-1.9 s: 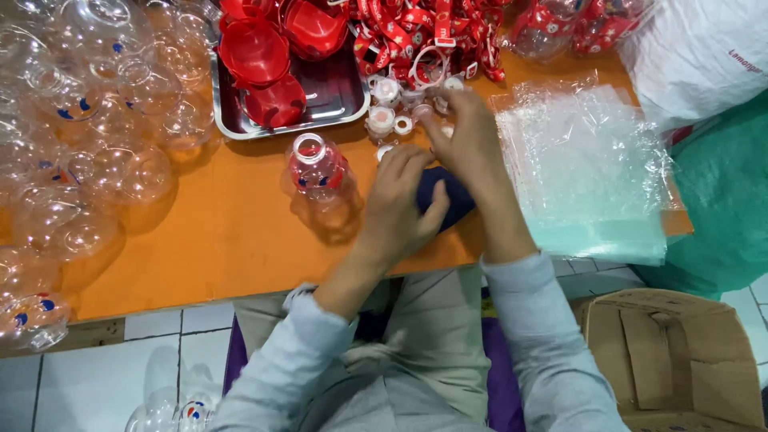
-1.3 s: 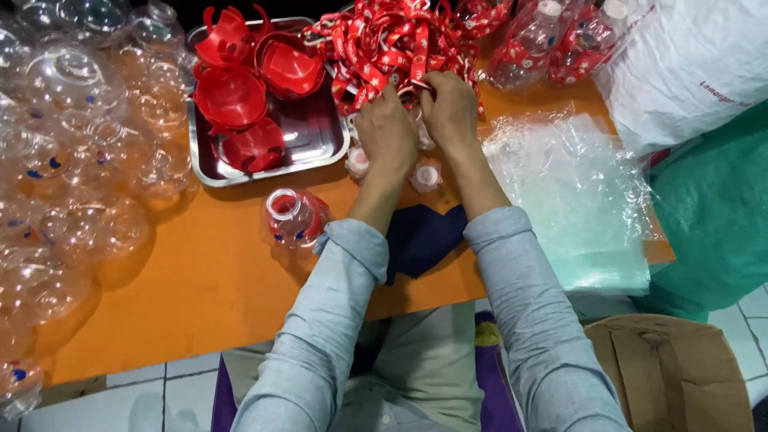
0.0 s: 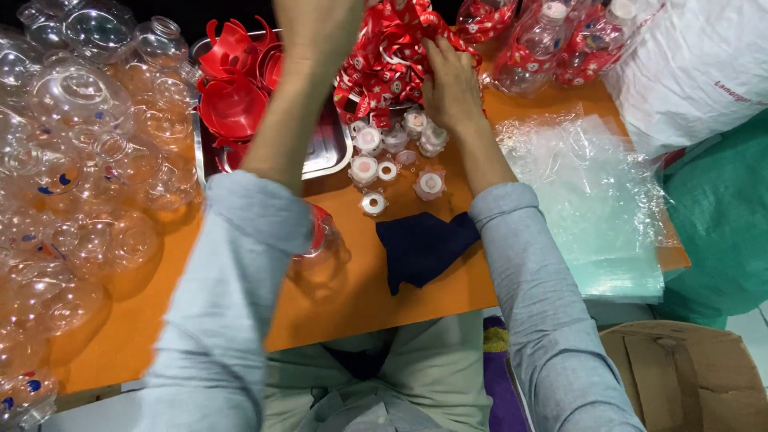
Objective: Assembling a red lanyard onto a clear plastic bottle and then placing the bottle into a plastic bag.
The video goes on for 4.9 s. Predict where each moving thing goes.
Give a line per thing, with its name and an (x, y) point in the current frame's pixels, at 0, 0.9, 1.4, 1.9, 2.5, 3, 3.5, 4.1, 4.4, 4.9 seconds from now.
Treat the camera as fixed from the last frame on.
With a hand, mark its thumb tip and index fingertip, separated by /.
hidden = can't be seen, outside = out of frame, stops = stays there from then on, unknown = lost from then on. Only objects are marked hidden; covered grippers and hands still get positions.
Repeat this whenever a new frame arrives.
red lanyard with pink ring: hidden (343, 105) (300, 66) (295, 108) (385, 240) (372, 288) (310, 296) (305, 297) (305, 298) (302, 305)
left hand: (348, 8)/(346, 38) (308, 148)/(279, 155) (230, 57)/(231, 95) (272, 60)/(277, 89) (379, 204)/(392, 192) (339, 288)/(348, 295) (209, 283)/(204, 288) (217, 298)/(207, 277) (215, 321)/(211, 284) (216, 316)/(219, 310)
right hand: (433, 76)/(427, 37) (414, 44)/(414, 46) (420, 42)/(418, 63) (441, 56)/(435, 58) (420, 201)/(416, 209) (459, 234)/(427, 255) (447, 247)/(445, 248) (440, 260)/(440, 251) (434, 274)/(433, 259) (447, 274)/(442, 290)

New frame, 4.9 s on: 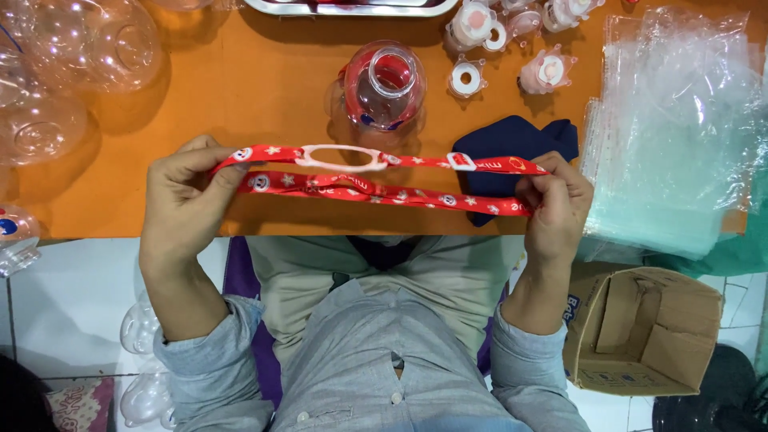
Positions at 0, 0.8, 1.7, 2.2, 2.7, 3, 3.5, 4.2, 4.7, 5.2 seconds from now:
clear plastic bottle with red base: (382, 88) (382, 88) (382, 88) (382, 88) (382, 88) (382, 88) (384, 81) (394, 77) (394, 100) (397, 118)
red lanyard with pink ring: (372, 175) (363, 178) (382, 168) (371, 180) (386, 164) (387, 157) (384, 163) (388, 166) (396, 167) (398, 172)
left hand: (246, 164)/(251, 158) (230, 142)/(221, 180) (313, 146)/(302, 122) (346, 167)/(355, 163) (371, 109)/(349, 107) (371, 89)/(358, 91) (368, 87)/(358, 93) (375, 52)/(366, 61) (369, 83)/(364, 97) (353, 85)/(355, 106)
right hand: (534, 176)/(520, 193) (517, 170)/(525, 221) (467, 159)/(475, 149) (394, 189)/(396, 149) (422, 116)/(422, 123) (426, 93)/(423, 99) (417, 88)/(416, 87) (425, 75)/(422, 82) (436, 61)/(428, 79) (439, 65)/(438, 90)

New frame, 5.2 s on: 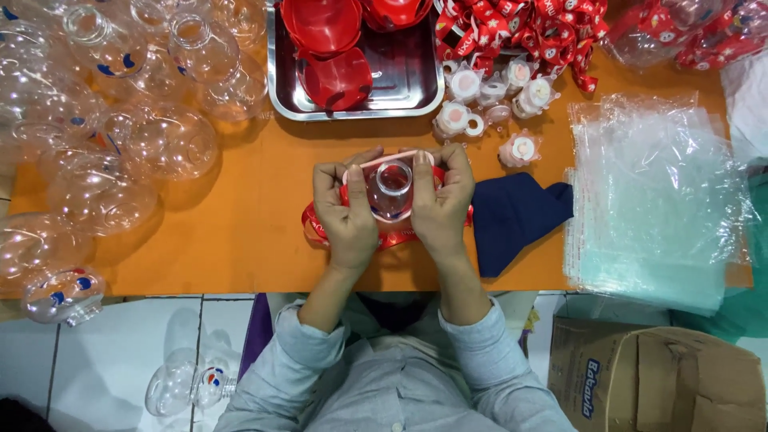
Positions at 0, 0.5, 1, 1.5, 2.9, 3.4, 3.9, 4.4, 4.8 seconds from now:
left hand: (354, 169)/(357, 183) (349, 166)/(349, 177) (353, 180)/(349, 188) (365, 181)/(358, 190) (351, 220)/(364, 181) (287, 216)/(300, 182) (276, 221)/(293, 175) (275, 212)/(277, 191) (306, 222)/(311, 217)
right hand: (420, 151)/(421, 168) (421, 160)/(428, 177) (432, 173)/(439, 189) (418, 176)/(420, 197) (443, 216)/(434, 195) (504, 162)/(505, 169) (491, 200)/(494, 173) (483, 199)/(482, 200) (479, 195)/(478, 203)

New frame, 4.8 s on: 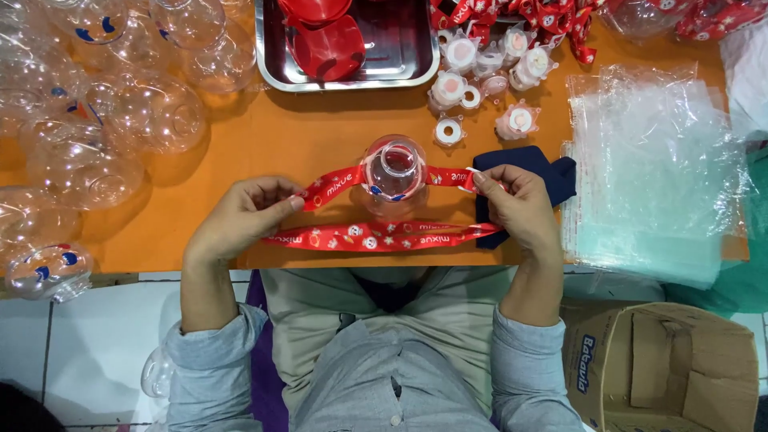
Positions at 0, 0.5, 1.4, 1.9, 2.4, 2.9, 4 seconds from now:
red lanyard with pink ring: (384, 226) (379, 222) (374, 207) (373, 211) (373, 204) (374, 210) (387, 207)
left hand: (301, 202)/(307, 197) (265, 201)/(273, 148) (234, 163)/(259, 146) (266, 197)/(262, 137) (263, 194)/(261, 153) (332, 222)/(332, 211) (343, 219)/(335, 183)
right hand: (476, 174)/(475, 183) (476, 171)/(476, 181) (481, 164)/(482, 180) (489, 180)/(500, 156) (488, 185)/(495, 159) (418, 224)/(417, 203) (451, 200)/(454, 194)

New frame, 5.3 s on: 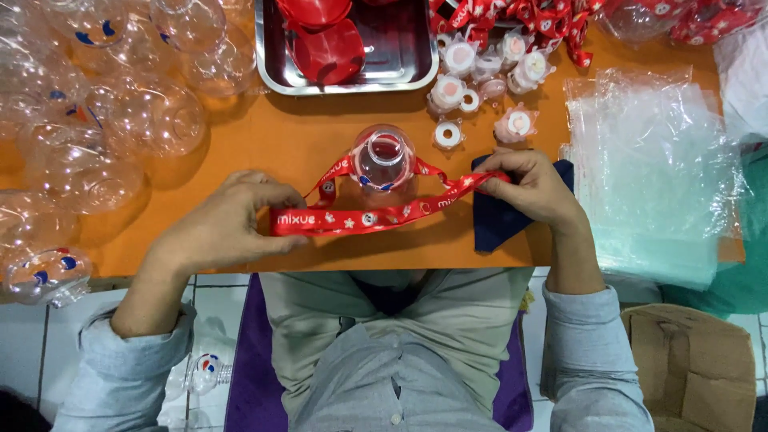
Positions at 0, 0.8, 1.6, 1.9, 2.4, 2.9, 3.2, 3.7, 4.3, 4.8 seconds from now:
clear plastic bottle with red base: (383, 163) (383, 163) (379, 146) (388, 151) (393, 152) (401, 171) (403, 181) (402, 187) (404, 194) (407, 192)
red lanyard with pink ring: (378, 216) (381, 195) (384, 174) (390, 180) (395, 179) (381, 186) (374, 187) (369, 188) stops
left hand: (303, 240)/(306, 208) (271, 205)/(272, 206) (269, 146)/(267, 146) (303, 116)/(310, 107) (327, 115)/(335, 109) (359, 122)/(365, 116) (380, 143)/(380, 139) (372, 143)/(373, 138) (376, 146)/(392, 142) (391, 144)/(386, 148)
right hand: (475, 186)/(470, 181) (492, 179)/(492, 172) (490, 150)/(488, 144) (480, 130)/(473, 122) (484, 136)/(482, 152) (411, 131)/(417, 145) (391, 131)/(398, 118) (381, 141)/(384, 125) (369, 225)/(401, 157) (372, 224)/(404, 160)

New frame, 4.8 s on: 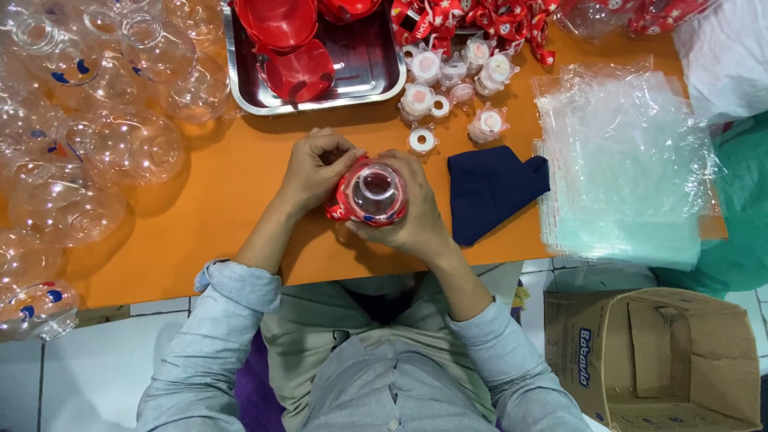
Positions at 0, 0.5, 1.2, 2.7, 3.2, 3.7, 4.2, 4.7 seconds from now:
clear plastic bottle with red base: (373, 194) (367, 178) (367, 177) (369, 173) stops
red lanyard with pink ring: (346, 202) (358, 205) (366, 203) (361, 198) (362, 198) (364, 199) (358, 196) (357, 196)
white and pink bottle cap: (418, 98) (418, 98) (418, 98) (418, 98) (415, 94) (405, 108) (371, 156) (376, 152)
white ring-shaped cap: (421, 140) (421, 140) (421, 140) (441, 134) hidden hidden hidden hidden
left hand: (363, 152)/(359, 156) (348, 177)/(360, 142) (386, 221)/(372, 151) (384, 217)/(367, 143) stops
right hand: (348, 230)/(373, 165) (340, 216)/(381, 153) (401, 200)/(409, 142) (429, 141)/(440, 132) (406, 106)/(423, 103) (411, 119)/(414, 84) (366, 173)/(350, 124) (372, 172)/(363, 128)

